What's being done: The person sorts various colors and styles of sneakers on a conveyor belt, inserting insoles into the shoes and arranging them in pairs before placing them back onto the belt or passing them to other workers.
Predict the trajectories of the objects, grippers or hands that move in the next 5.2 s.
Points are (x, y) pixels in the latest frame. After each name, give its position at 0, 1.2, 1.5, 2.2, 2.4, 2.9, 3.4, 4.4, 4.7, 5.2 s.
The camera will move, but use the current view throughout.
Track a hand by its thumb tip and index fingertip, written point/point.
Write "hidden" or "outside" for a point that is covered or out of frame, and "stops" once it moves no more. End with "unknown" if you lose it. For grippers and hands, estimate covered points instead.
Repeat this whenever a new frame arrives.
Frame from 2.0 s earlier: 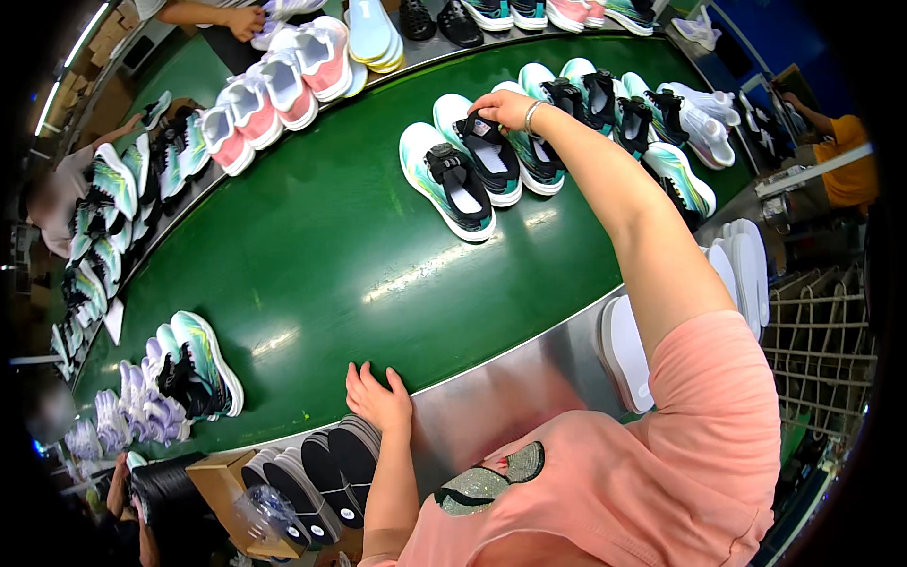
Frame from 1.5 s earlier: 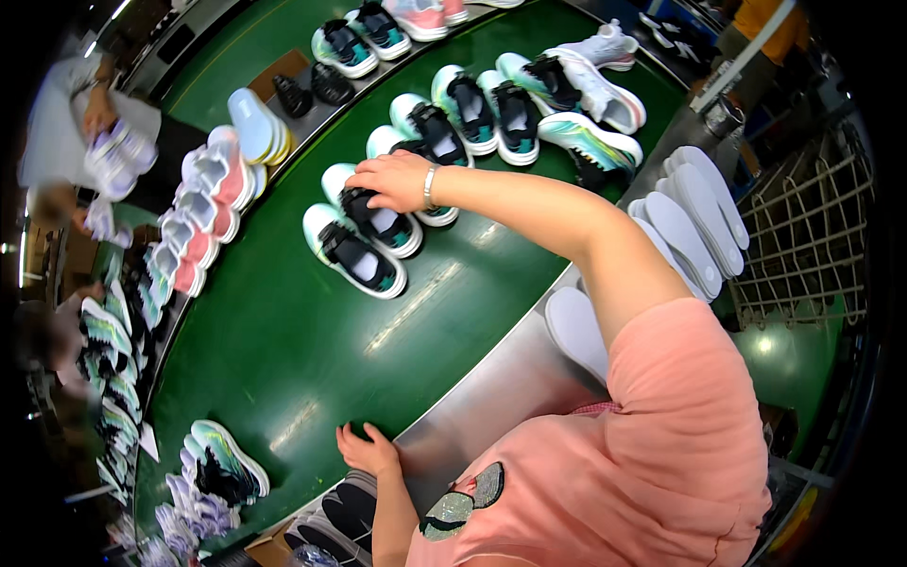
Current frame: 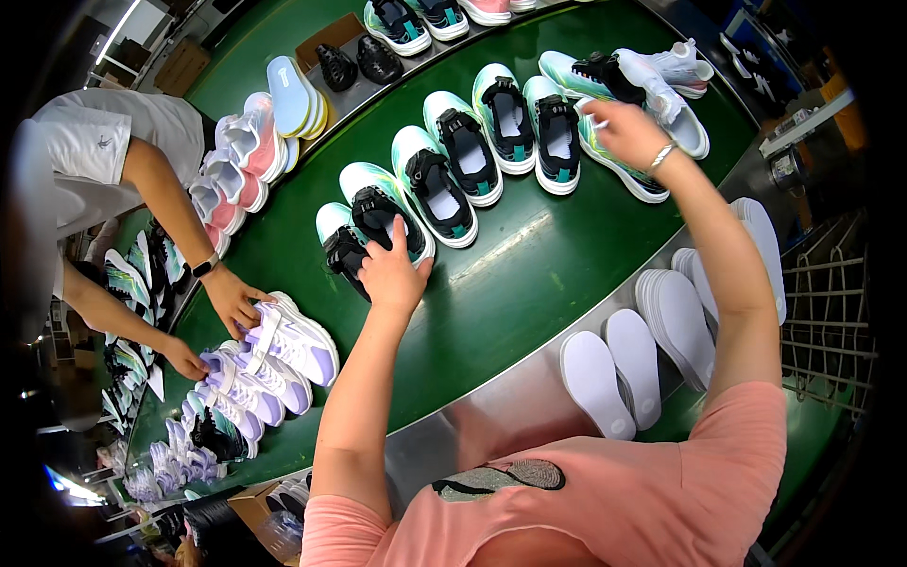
pair of teal and black sneakers: (374, 231) (362, 397) (414, 439) (360, 504) stops
pair of teal and black sneakers: (449, 167) (491, 325) (593, 372) (586, 390) stops
pair of teal and black sneakers: (527, 128) (527, 128) (527, 128) (527, 128) (527, 128) (527, 128) (473, 150) (301, 469) (362, 517) (428, 476)
pair of teal and black sneakers: (607, 120) (607, 120) (607, 120) (607, 120) (606, 143) (577, 131) (563, 124) (512, 241) (676, 379) (747, 380)
left hand: (427, 264)/(397, 220) (382, 444)/(356, 428) (448, 481)/(417, 471) outside unknown
right hand: (603, 133)/(585, 113) (562, 416)/(545, 347) (622, 453)/(631, 428) (656, 374)/(646, 338) (644, 205)/(648, 167) (630, 200)/(626, 177) (605, 171)/(597, 165) (550, 251)/(547, 227) (693, 444)/(711, 372) (724, 427)/(754, 402)

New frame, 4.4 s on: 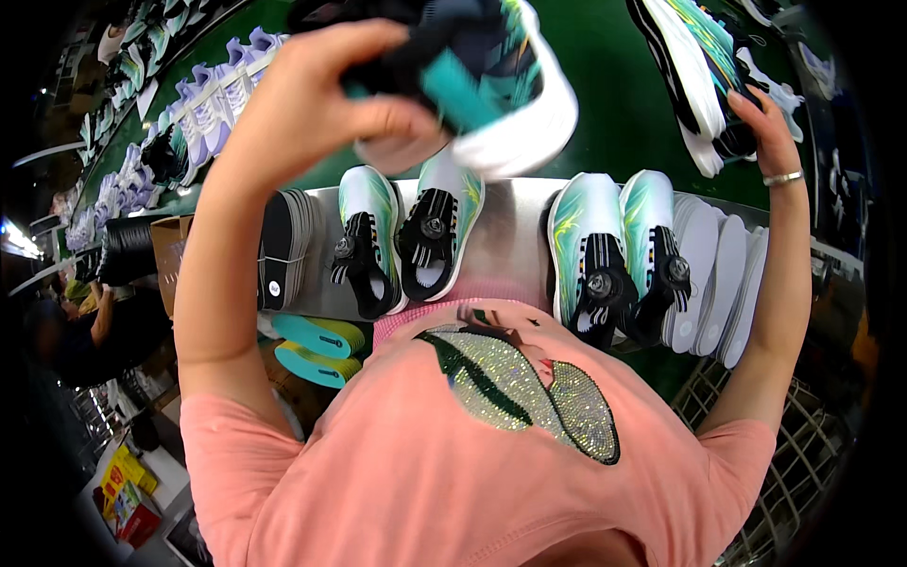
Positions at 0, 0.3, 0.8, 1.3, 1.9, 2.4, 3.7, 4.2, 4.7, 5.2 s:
pair of teal and black sneakers: (461, 78) (463, 192) (487, 225) (490, 235) (499, 238) (482, 230) (483, 238) stops
pair of teal and black sneakers: (697, 78) (800, 188) (775, 298) (717, 282) stops
pair of pink and white sneakers: (777, 117) (777, 117) (777, 117) (777, 117) (738, 95) (734, 92) (727, 102) (715, 91) (662, 0) hidden
left hand: (414, 129)/(410, 61) (445, 296)/(455, 259) (481, 328)/(482, 310) (495, 328)/(498, 302) (512, 362)/(504, 345) (465, 297)/(464, 271) (486, 307)/(478, 291) (382, 314)/(348, 307) (418, 294)/(401, 252) (415, 254)/(406, 185)
right hand: (732, 95)/(720, 90) (803, 244)/(801, 225) (740, 340)/(759, 342) (764, 325)/(763, 308) (705, 56)/(704, 50) (740, 65)/(732, 61) (766, 106)/(766, 96) (714, 116)/(715, 104) (687, 22)/(679, 29) outside

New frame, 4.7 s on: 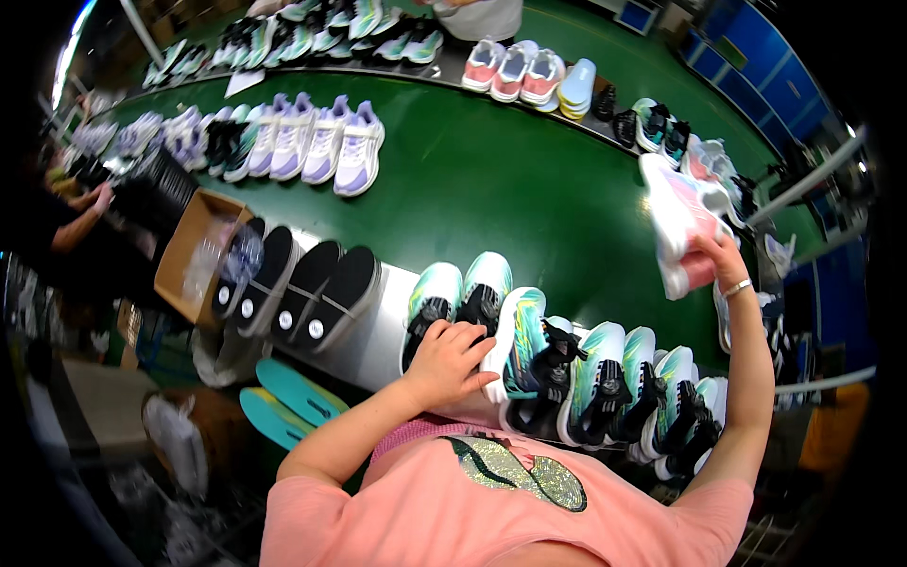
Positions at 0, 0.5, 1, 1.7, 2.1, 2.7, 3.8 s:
pair of pink and white sneakers: (685, 224) (628, 72) (612, 51) (589, 89) (592, 98) hidden (530, 39)
left hand: (493, 378)/(492, 341) (509, 344)/(522, 294) (530, 354)/(542, 329) (525, 345)/(537, 333) (527, 352)/(538, 333) (525, 323)/(532, 311) (450, 373)/(452, 359)
right hand: (696, 239)/(689, 242) (627, 104)/(645, 102) (597, 74)/(618, 71) (572, 102)/(594, 97) (584, 128)/(600, 112) (592, 357)/(600, 348) (494, 396)/(502, 389)

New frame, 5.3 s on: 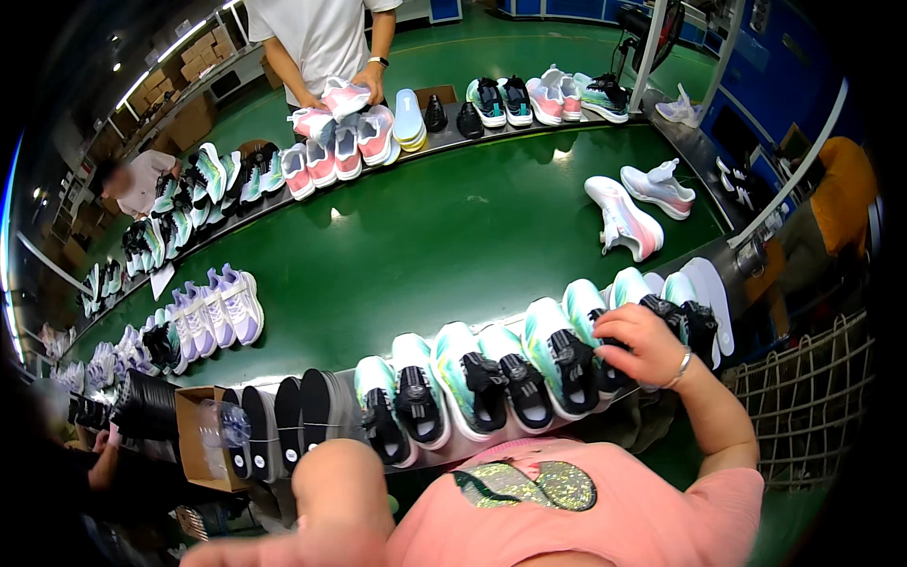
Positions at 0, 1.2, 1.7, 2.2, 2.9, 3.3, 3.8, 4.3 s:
pair of teal and black sneakers: (493, 378) (468, 376) (468, 372) (467, 373) (476, 377) (469, 371) (485, 389) (485, 389)
pair of pink and white sneakers: (639, 206) (620, 203) (640, 204) (634, 204) (612, 198) (569, 189) (495, 191) (444, 220)
right hand: (604, 353)/(601, 337) (612, 241)/(619, 211) (638, 198)/(625, 211) (649, 221)/(653, 210) (615, 199)/(621, 201) (578, 188)/(587, 193) (495, 191)/(506, 187) (442, 213)/(450, 219)

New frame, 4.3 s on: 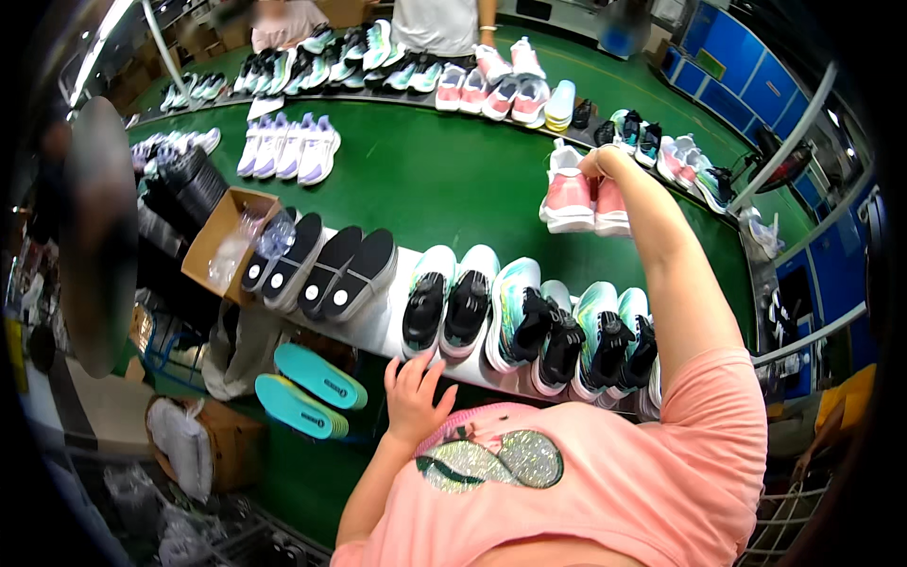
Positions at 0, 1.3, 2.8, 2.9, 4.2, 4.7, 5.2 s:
pair of pink and white sneakers: (584, 193) (606, 185) (677, 263) (676, 262) (652, 225) (644, 226) (655, 216)
right hand: (586, 186)/(588, 196) (608, 176)/(606, 190) (679, 251)/(680, 256) (678, 250)/(680, 255) (657, 213)/(664, 217) (645, 213)/(651, 221) (657, 209)/(662, 212)

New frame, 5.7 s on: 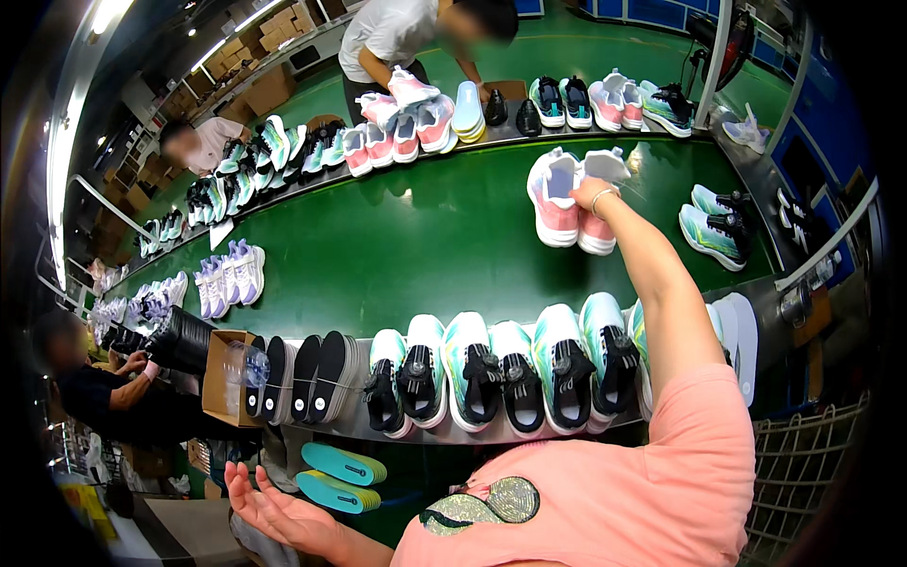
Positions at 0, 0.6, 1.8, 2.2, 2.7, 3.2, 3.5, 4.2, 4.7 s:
pair of pink and white sneakers: (574, 198) (574, 201) (836, 376) (797, 310) (695, 237) (608, 219) (607, 206) (780, 454) (779, 510)
left hand: (255, 499)/(237, 476) (297, 463)/(279, 442) (483, 454)/(480, 425) (498, 424)/(500, 396) (460, 341)/(459, 319) (436, 326)/(432, 310) (423, 317)/(425, 304) (644, 441)/(650, 419) (687, 461)/(691, 438)

